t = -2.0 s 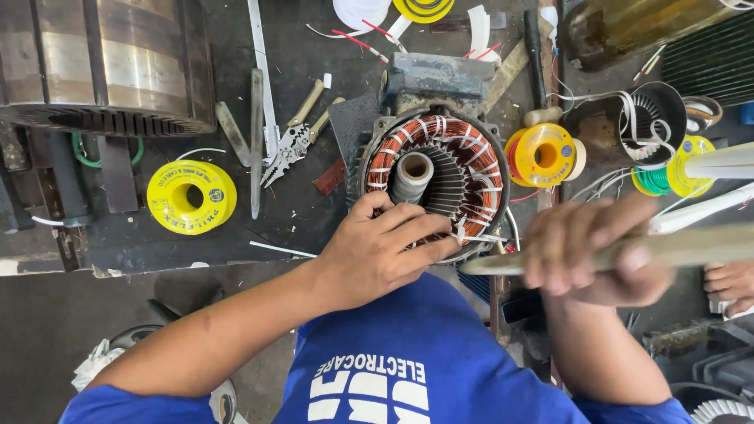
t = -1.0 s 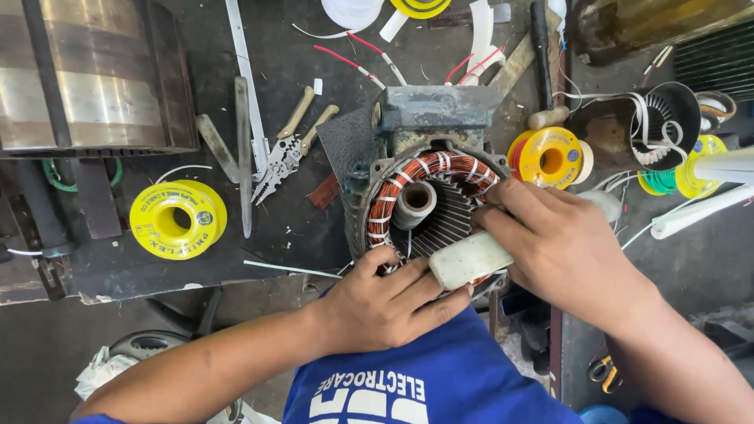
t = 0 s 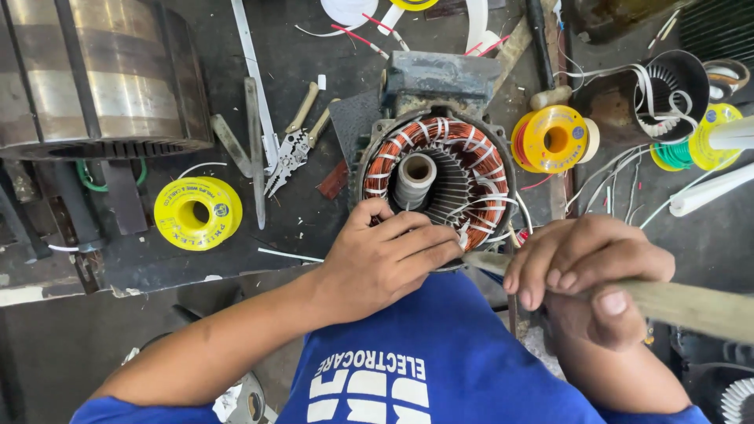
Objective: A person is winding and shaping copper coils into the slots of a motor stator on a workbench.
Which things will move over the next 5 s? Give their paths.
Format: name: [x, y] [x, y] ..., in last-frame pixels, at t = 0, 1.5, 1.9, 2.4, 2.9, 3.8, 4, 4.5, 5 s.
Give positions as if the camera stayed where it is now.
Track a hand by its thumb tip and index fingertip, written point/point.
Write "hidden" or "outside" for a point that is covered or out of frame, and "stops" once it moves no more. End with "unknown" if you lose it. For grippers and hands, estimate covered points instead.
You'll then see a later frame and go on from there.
pale flat tapered stick tool: [624, 294] [453, 275] [493, 255] [527, 195] [522, 221] stops
motor stator with copper windings in grey housing: [436, 186] [438, 200] [434, 201] [434, 203] [441, 207] [432, 198] stops
white lacing string: hidden [464, 251] [445, 266] [449, 264] [461, 263] [462, 253] [463, 251] [457, 253] [460, 247]
left hand: [435, 254]/[459, 246] [443, 280]/[454, 250] [434, 279]/[452, 241] [440, 277]/[462, 249] [454, 279]/[472, 254] [440, 268]/[465, 249] [442, 266]/[463, 249] [436, 267]/[459, 250] [437, 266]/[459, 253]
right hand: [605, 292]/[572, 289] [455, 279]/[480, 273] [469, 262]/[485, 263] [522, 219]/[538, 197] [493, 259]/[504, 248] [477, 256]/[493, 268] [479, 256]/[492, 276] [479, 261]/[488, 256] [477, 252]/[499, 258]

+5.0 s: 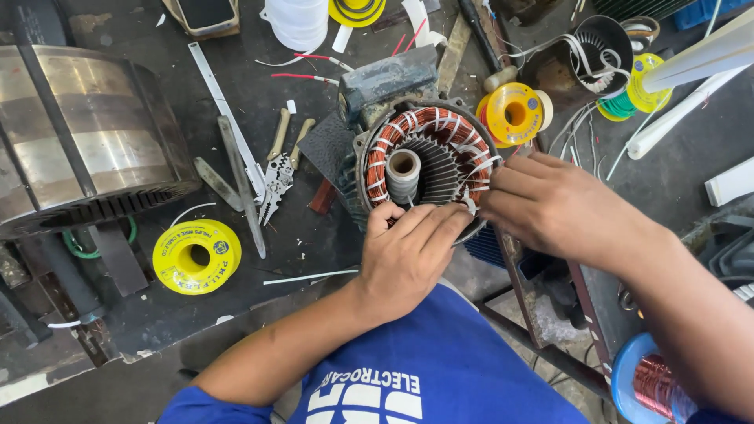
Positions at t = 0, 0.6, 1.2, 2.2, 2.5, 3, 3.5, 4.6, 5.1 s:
pale flat tapered stick tool: [510, 182] [510, 182] [495, 173] [624, 171] [619, 192] [630, 230] [614, 201] [609, 173] [599, 224]
white lacing string: [468, 206] [468, 215] [476, 232] [464, 222] [462, 222] [467, 219] [469, 217] stops
left hand: [451, 230]/[467, 214] [455, 239]/[473, 212] [457, 236]/[477, 214] [447, 237]/[467, 209] [449, 239]/[463, 210] [460, 238]/[464, 223] [452, 239]/[470, 214] [454, 228]/[467, 231] [454, 226]/[458, 231]
right hand: [483, 209]/[503, 210] [479, 226]/[483, 222] [487, 176]/[487, 154] [651, 184]/[650, 153] [640, 205]/[641, 184] [652, 254]/[658, 226] [637, 214]/[641, 195] [651, 177]/[639, 161] [564, 264]/[557, 253]

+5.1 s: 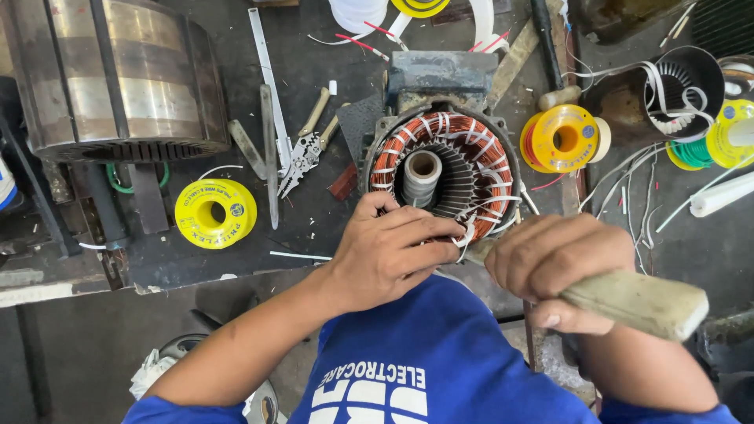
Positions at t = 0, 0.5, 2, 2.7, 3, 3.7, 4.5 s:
pale flat tapered stick tool: [601, 289] [618, 253] [610, 240] [604, 236] [560, 207] [524, 183] hidden
left hand: [449, 248]/[454, 254] [446, 255]/[463, 259] [443, 252]/[452, 257] [428, 239]/[454, 229] [433, 241]/[463, 230] [445, 256]/[470, 247] [441, 259]/[466, 250]
right hand: [539, 325]/[543, 309] [666, 253]/[661, 259] [620, 198]/[608, 228] [561, 254]/[584, 254] unknown

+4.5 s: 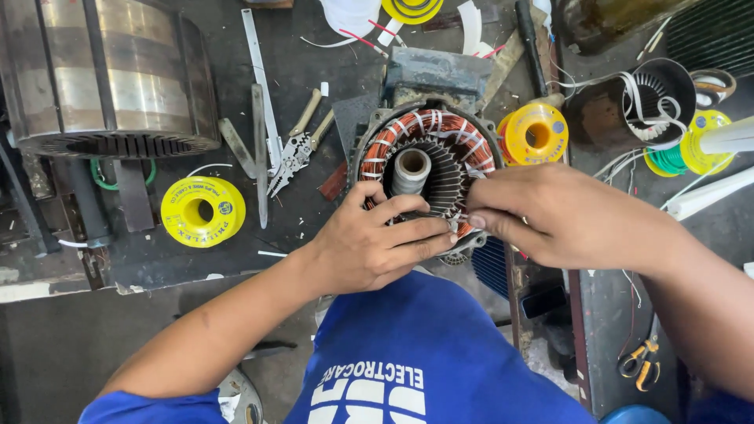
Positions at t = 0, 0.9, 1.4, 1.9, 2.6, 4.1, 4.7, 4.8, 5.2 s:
white lacing string: [456, 221] [429, 183] [428, 188] [486, 257] [467, 278] [443, 203] [467, 207] [454, 201] [466, 216]
left hand: [427, 247]/[451, 238] [442, 263]/[450, 215] [440, 263]/[444, 226] [455, 261]/[450, 230] [448, 252]/[455, 240] [454, 262]/[459, 243] [438, 246]/[464, 240] stops
right hand: [473, 228]/[496, 224] [411, 145]/[475, 155] [423, 143]/[466, 161] [509, 270]/[534, 290] [492, 329]/[479, 321] [469, 249]/[472, 224] [534, 229]/[522, 209] [470, 207]/[481, 180] [486, 202]/[482, 215]

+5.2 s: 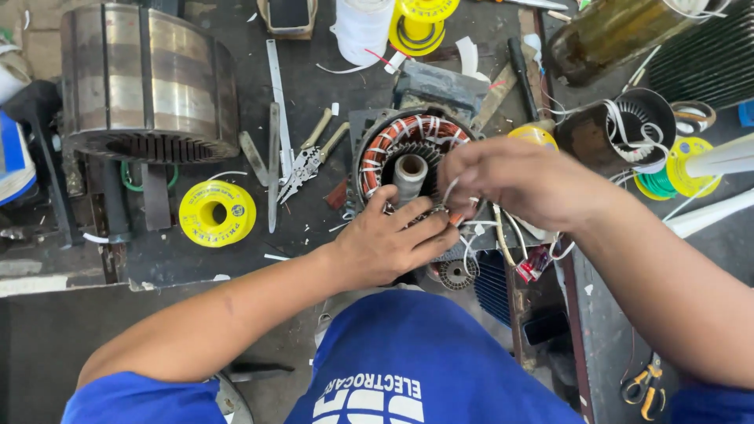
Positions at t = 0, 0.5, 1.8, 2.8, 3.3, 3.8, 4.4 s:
white lacing string: [449, 194] [592, 271] [458, 182] [431, 181] [430, 182] [427, 182] [417, 197]
left hand: [429, 235]/[453, 230] [442, 241]/[450, 232] [443, 243]/[451, 229] [455, 242]/[444, 206] [452, 234]/[441, 207] [447, 244]/[434, 219] [440, 256]/[430, 226]
right hand: [467, 182]/[463, 195] [684, 319]/[648, 281] [454, 156]/[480, 188] [403, 80]/[449, 98] [404, 80]/[450, 98] [409, 81]/[457, 103] [449, 231]/[459, 212]

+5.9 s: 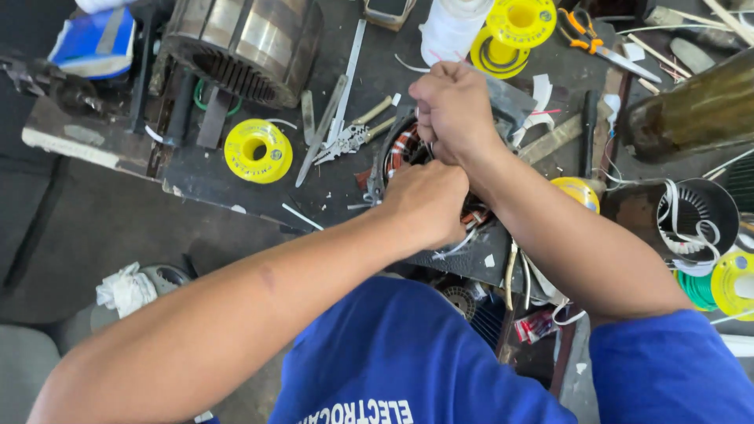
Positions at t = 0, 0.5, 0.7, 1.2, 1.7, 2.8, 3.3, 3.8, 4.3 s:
motor stator with copper windings in grey housing: [436, 174] [439, 167] [441, 165] [451, 174] [456, 175] [436, 158] [440, 165] [443, 163] [452, 168]
white lacing string: [431, 151] [450, 245] [454, 244] [491, 273] [470, 257] [466, 227] [454, 235] [462, 226] [481, 188]
left hand: [454, 226]/[445, 203] [451, 221]/[439, 219] [452, 221]/[441, 214] [444, 264]/[457, 223] [449, 249]/[475, 225] [427, 221]/[450, 209] [435, 232]/[453, 216] [436, 237]/[460, 214] [441, 244]/[469, 217]
right hand: [411, 85]/[446, 91] [437, 70]/[475, 89] [487, 94]/[527, 131] [521, 319]/[543, 350] [481, 286]/[495, 303] [487, 220]/[491, 223] [460, 201]/[463, 188] [471, 210]/[484, 216] [484, 253]/[505, 219]

